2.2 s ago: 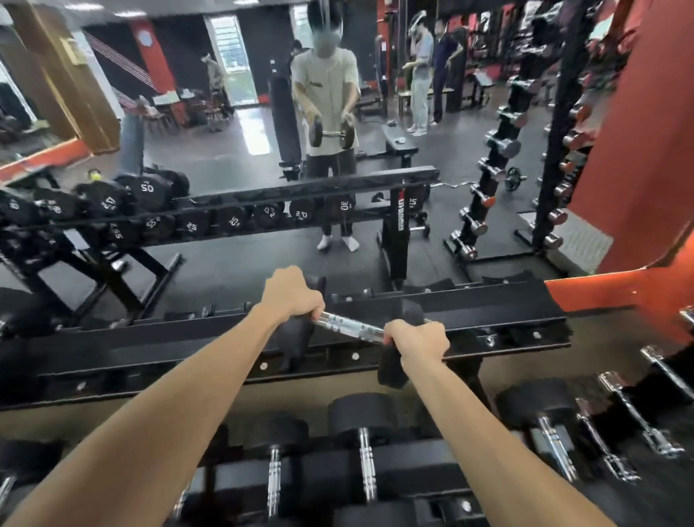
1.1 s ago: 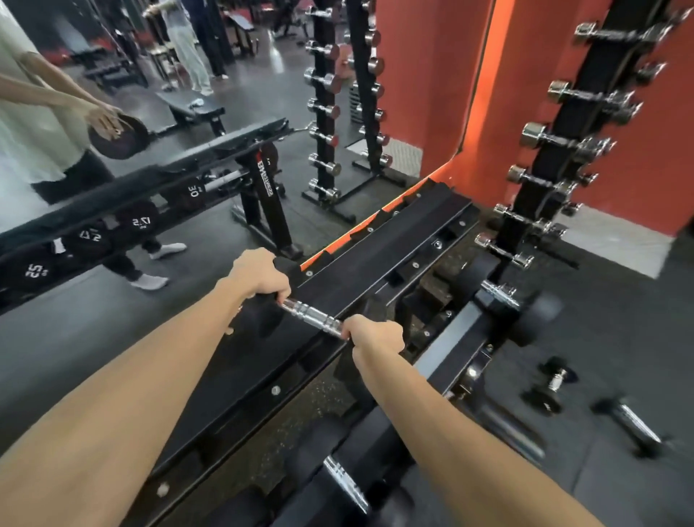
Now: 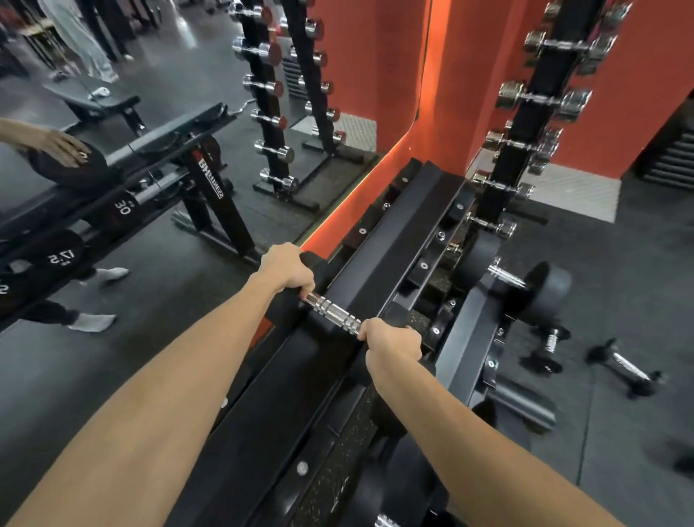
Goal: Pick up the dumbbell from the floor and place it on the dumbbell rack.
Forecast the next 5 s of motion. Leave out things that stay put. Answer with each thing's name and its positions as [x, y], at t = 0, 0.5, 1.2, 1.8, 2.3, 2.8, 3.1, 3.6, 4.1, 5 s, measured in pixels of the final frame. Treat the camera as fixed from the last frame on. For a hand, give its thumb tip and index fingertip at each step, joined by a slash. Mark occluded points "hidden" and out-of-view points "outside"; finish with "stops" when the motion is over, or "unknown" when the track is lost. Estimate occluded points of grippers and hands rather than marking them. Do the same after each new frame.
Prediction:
black 7.5 dumbbell with chrome handle: [333, 312] [337, 309] [352, 315] stops
left hand: [310, 300]/[305, 276] [319, 275]/[312, 246] outside outside outside outside outside outside outside outside
right hand: [361, 335]/[381, 331] [369, 319]/[410, 315] outside outside outside outside outside outside outside outside

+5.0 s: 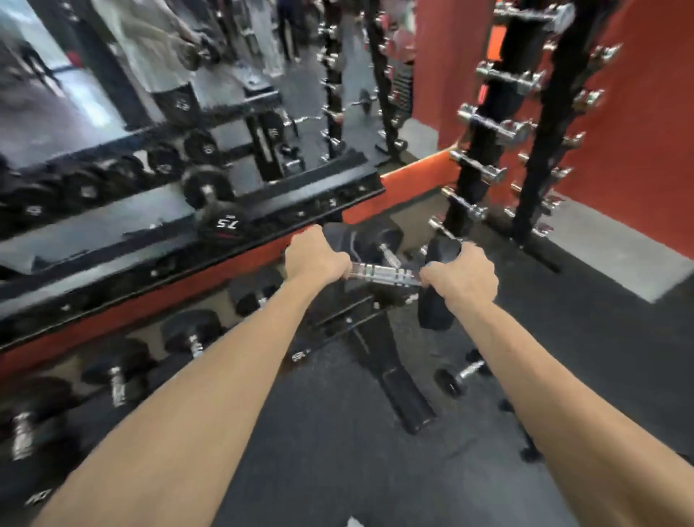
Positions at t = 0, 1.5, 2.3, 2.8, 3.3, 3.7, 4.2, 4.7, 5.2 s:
black 7.5 dumbbell with chrome handle: [385, 275] [103, 219] [123, 225] [133, 231] stops
left hand: [347, 269]/[326, 242] [82, 234]/[55, 250] [125, 235]/[120, 253] [134, 240]/[98, 262] [113, 179]/[111, 186] [191, 136]/[193, 129] [536, 228]/[548, 222] outside [620, 284]/[629, 286]
right hand: [426, 271]/[445, 261] [104, 190]/[99, 173] [117, 204]/[94, 206] [126, 212]/[105, 205] [114, 167]/[111, 165] [206, 126]/[207, 118] [583, 239]/[599, 225] outside [652, 297]/[653, 287]

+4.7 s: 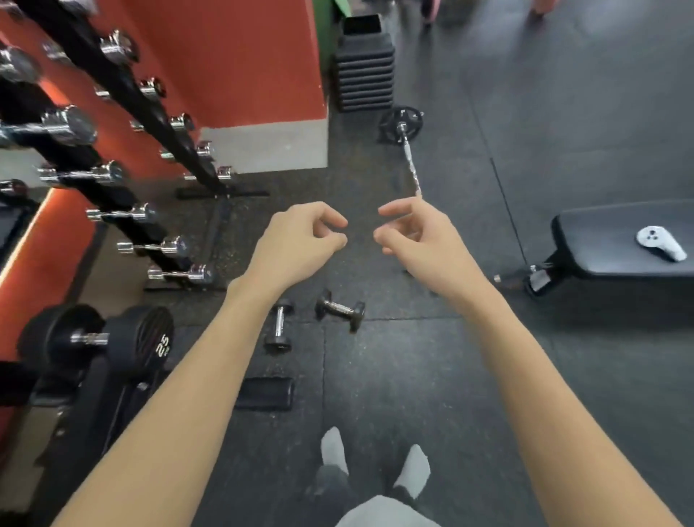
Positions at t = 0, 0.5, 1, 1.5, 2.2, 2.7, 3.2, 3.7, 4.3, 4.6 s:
small black dumbbell with chrome handle: [340, 310] [340, 310] [340, 310] [339, 308] [320, 303] [180, 261] outside outside outside outside
left hand: [342, 237]/[348, 224] [234, 226]/[243, 219] [306, 269]/[310, 266] [327, 298]/[320, 290] [304, 303]/[298, 305] [152, 274]/[144, 288] outside outside outside outside
right hand: [379, 231]/[378, 214] [255, 221]/[251, 210] [324, 273]/[323, 270] [347, 306]/[361, 303] [333, 299]/[337, 298] [197, 239]/[209, 239] outside outside outside outside

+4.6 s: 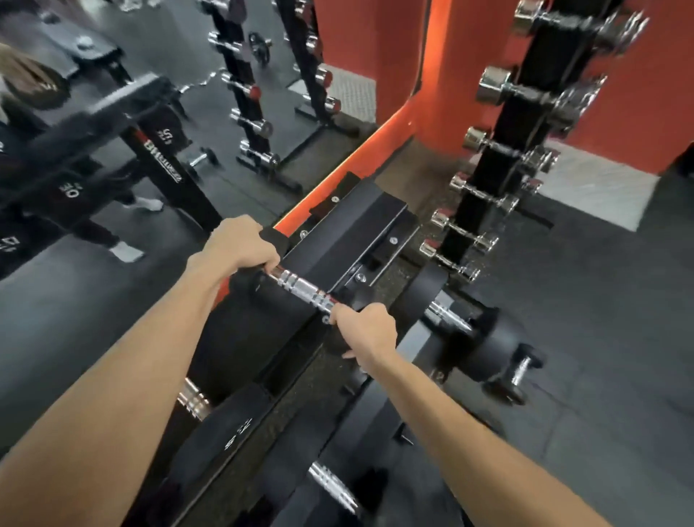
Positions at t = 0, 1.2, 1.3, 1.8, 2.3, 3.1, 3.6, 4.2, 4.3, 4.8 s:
small black dumbbell with chrome handle: [304, 289] [288, 277] stops
small black dumbbell with chrome handle: [519, 372] [519, 372] [519, 372] [519, 372] [519, 372] [520, 373] [530, 373] [594, 317] [612, 301] [668, 260]
left hand: [273, 270]/[262, 240] [389, 239]/[391, 226] [458, 247]/[464, 238] [645, 321]/[629, 310] [553, 348]/[548, 345] [516, 387]/[503, 391] [521, 382]/[513, 378] [580, 325]/[563, 320] [594, 311]/[575, 305] [641, 272]/[605, 255]
right hand: [334, 316]/[344, 327] [416, 273]/[411, 274] [483, 282]/[474, 282] outside/[688, 310] [569, 343]/[567, 342] [526, 357]/[523, 352] [545, 362]/[549, 361] [622, 305]/[630, 304] [647, 291]/[654, 292] outside

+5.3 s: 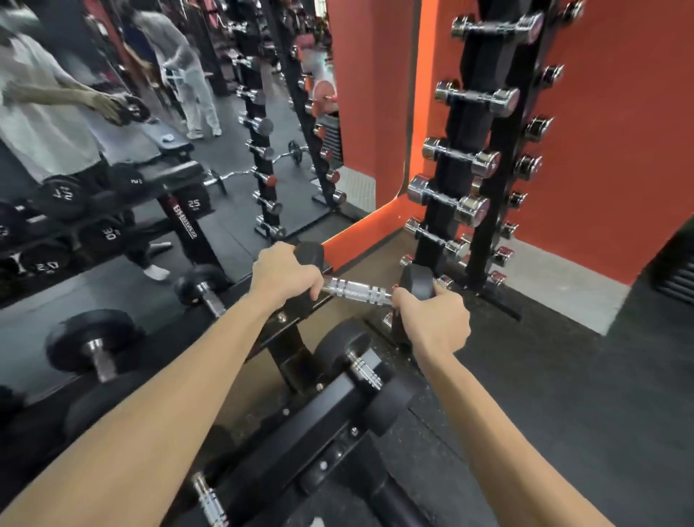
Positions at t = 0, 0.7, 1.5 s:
small black dumbbell with chrome handle: [357, 291] [279, 249] [286, 257]
left hand: [318, 295]/[308, 279] [259, 243]/[261, 235] [268, 250]/[275, 241]
right hand: [400, 293]/[409, 302] [306, 260]/[310, 272] [303, 268]/[308, 277]

